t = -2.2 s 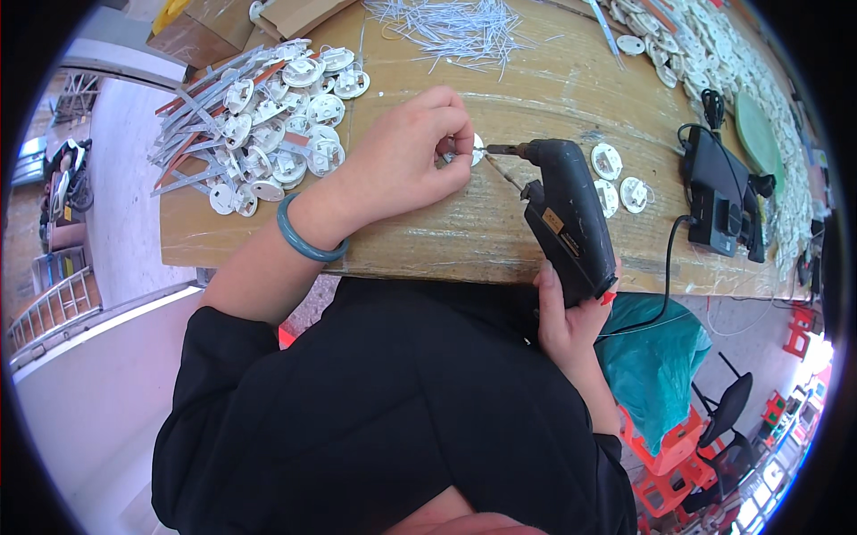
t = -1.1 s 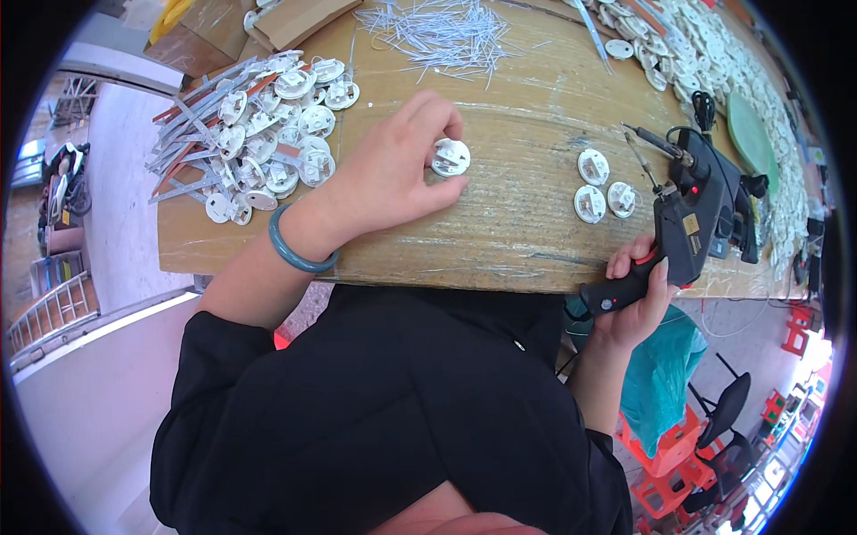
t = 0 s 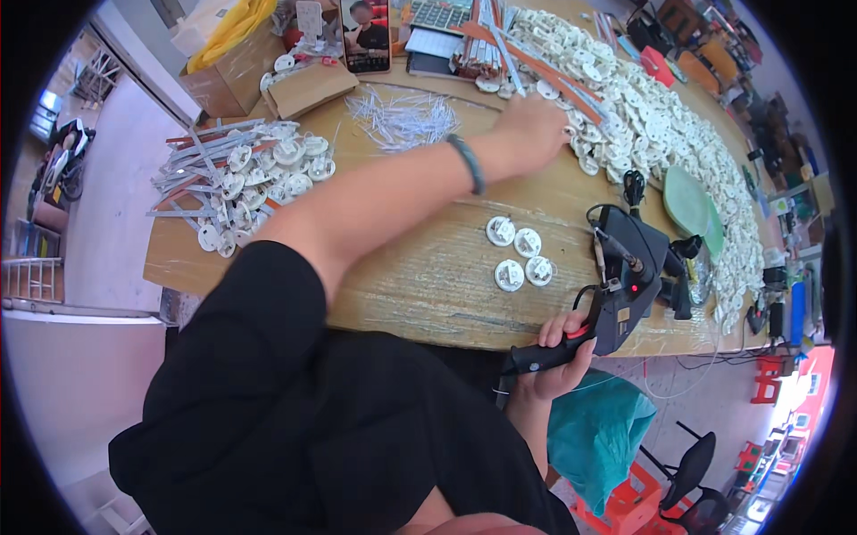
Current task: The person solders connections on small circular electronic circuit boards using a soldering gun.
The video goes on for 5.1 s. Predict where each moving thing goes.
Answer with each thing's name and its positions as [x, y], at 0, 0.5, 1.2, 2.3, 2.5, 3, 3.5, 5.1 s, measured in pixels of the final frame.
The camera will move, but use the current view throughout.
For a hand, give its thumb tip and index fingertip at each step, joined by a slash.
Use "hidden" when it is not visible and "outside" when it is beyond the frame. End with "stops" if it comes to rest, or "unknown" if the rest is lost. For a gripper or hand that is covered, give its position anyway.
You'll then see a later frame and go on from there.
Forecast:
black soldering gun: [620, 302] [613, 292] [614, 292] [601, 285] [582, 284] [538, 294] [521, 303] [507, 305]
round white circuit board: [555, 141] [555, 141] [555, 141] [417, 249] [426, 248] stops
short thin white wire: hidden hidden hidden hidden hidden [433, 229] [423, 247] hidden
left hand: [559, 144]/[552, 139] [416, 151]/[412, 136] [408, 148]/[401, 142] [424, 266]/[423, 260] [420, 246]/[418, 238] [428, 230]/[426, 226] [427, 253]/[421, 247] unknown
right hand: [596, 343]/[577, 324] [593, 338]/[576, 318] [591, 337]/[573, 317] [572, 327]/[572, 299] [557, 328]/[563, 300] [510, 333]/[520, 310] [493, 344]/[512, 319] [482, 348]/[501, 322]

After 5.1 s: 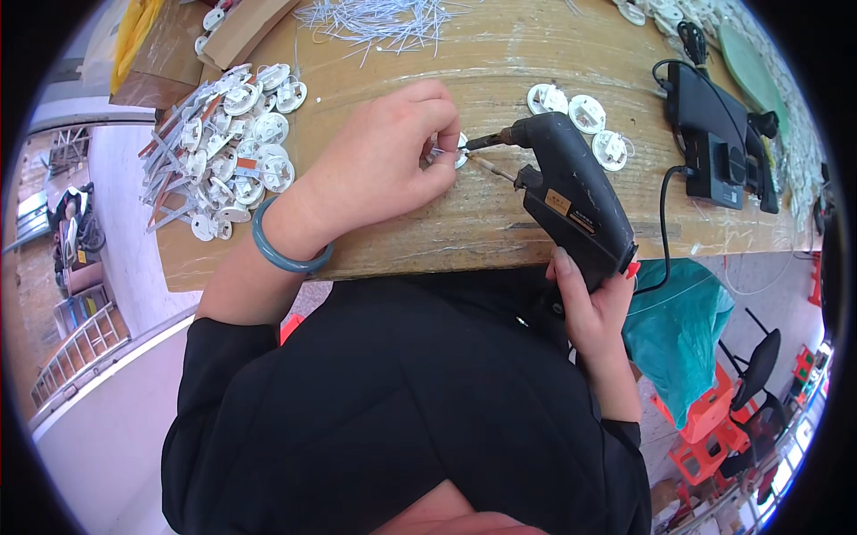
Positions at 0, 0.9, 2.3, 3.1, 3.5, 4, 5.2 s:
black soldering gun: [576, 201] [577, 199] [609, 191] [625, 191] [630, 194] [628, 190] [623, 188]
right hand: [553, 261]/[571, 223] [553, 261]/[571, 221] [582, 249]/[580, 219] [594, 243]/[595, 215] [602, 245]/[607, 212] [601, 241]/[606, 208] [597, 240]/[594, 213]

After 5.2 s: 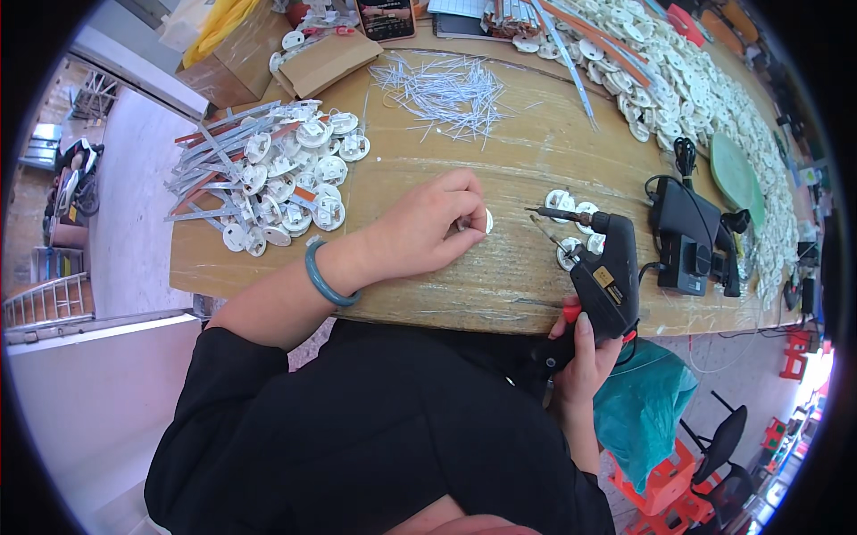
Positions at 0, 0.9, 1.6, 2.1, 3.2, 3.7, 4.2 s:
black soldering gun: [607, 278] [587, 284] [565, 287] [587, 286] [564, 295] stops
right hand: [581, 317]/[581, 297] [556, 328]/[569, 304] [538, 332]/[566, 301] [563, 328]/[569, 305] [539, 341]/[569, 311] stops

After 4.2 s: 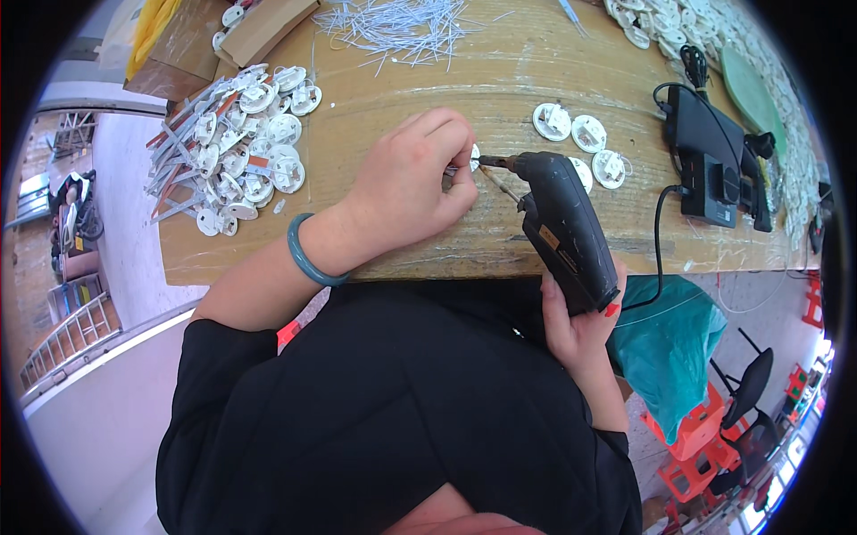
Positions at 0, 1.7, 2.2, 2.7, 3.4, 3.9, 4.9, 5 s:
black soldering gun: [565, 230] [572, 232] [584, 228] [576, 229] [786, 311] [804, 234] [740, 208] [742, 205]
right hand: [542, 284]/[579, 245] [546, 285]/[579, 248] [556, 282]/[588, 246] [553, 283]/[584, 246] [753, 327]/[753, 292] [791, 227]/[796, 236] [721, 239]/[706, 200] [721, 240]/[705, 200]

